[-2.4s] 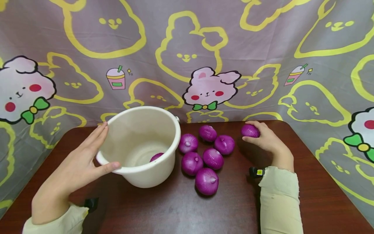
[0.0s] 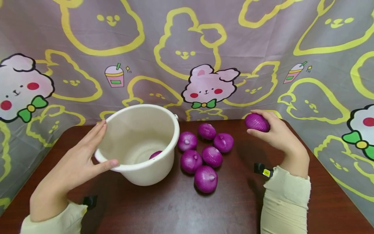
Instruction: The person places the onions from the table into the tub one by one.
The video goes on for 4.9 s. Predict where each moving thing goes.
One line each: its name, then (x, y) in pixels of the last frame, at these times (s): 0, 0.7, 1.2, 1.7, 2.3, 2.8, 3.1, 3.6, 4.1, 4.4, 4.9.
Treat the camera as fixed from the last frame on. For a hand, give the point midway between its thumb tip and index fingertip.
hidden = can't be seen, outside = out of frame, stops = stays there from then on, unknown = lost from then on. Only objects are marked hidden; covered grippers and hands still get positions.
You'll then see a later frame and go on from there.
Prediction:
purple onion: (257, 123) (261, 122) (263, 122) (265, 121) (263, 122) (259, 123) (258, 123) (254, 124) (252, 125) (249, 126) (244, 128)
right hand: (250, 121) (254, 120) (256, 120) (258, 120) (254, 121) (250, 122) (249, 123) (245, 125) (244, 126) (239, 127) (235, 129)

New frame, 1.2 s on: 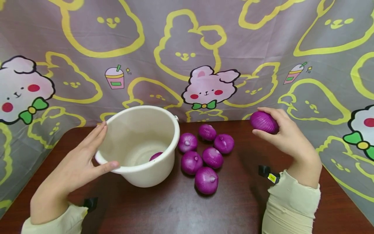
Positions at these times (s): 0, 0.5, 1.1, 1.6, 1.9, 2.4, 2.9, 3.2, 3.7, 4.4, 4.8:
purple onion: (264, 123) (266, 123) (263, 123) (259, 124) (258, 124) (254, 126) (253, 126) (249, 128) (245, 129) (235, 132) (230, 134)
right hand: (256, 121) (258, 121) (254, 122) (251, 124) (249, 124) (245, 126) (244, 127) (240, 129) (235, 130) (225, 133) (221, 136)

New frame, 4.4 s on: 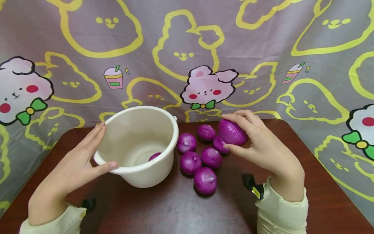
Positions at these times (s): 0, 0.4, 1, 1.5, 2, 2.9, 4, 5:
purple onion: (233, 132) (229, 134) (219, 138) (210, 139) (197, 144) (182, 144) (165, 136) (152, 134)
right hand: (223, 133) (219, 136) (211, 140) (202, 143) (189, 148) (175, 147) (157, 144) (143, 145)

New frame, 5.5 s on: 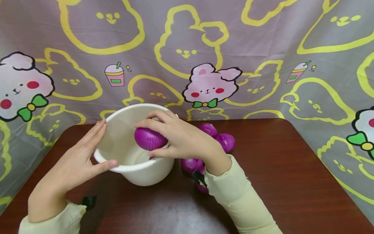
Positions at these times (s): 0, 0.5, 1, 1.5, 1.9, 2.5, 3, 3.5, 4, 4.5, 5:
purple onion: (151, 137) (146, 136) (142, 135) (139, 148) stops
right hand: (141, 142) (137, 139) (133, 137) (133, 132) (134, 132) (143, 138) (148, 143) (157, 147) (166, 138) (178, 129) (190, 119)

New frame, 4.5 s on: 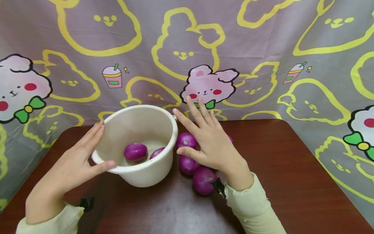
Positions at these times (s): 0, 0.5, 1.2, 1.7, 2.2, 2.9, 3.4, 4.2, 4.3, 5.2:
right hand: (175, 130) (187, 121) (200, 113) unknown

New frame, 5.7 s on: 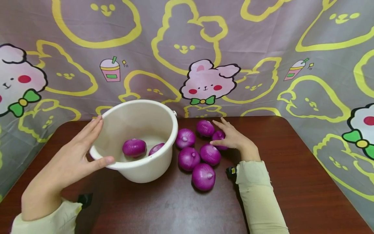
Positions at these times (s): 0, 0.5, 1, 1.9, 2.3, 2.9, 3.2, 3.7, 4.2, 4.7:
purple onion: (220, 140) (220, 140) (221, 140) (223, 141) (223, 140) (224, 138) (225, 137) (227, 136) (228, 133) (231, 131)
right hand: (212, 132) (212, 134) (213, 139) (215, 141) (215, 140) (216, 138) (217, 138) (218, 136) (220, 133) (223, 131)

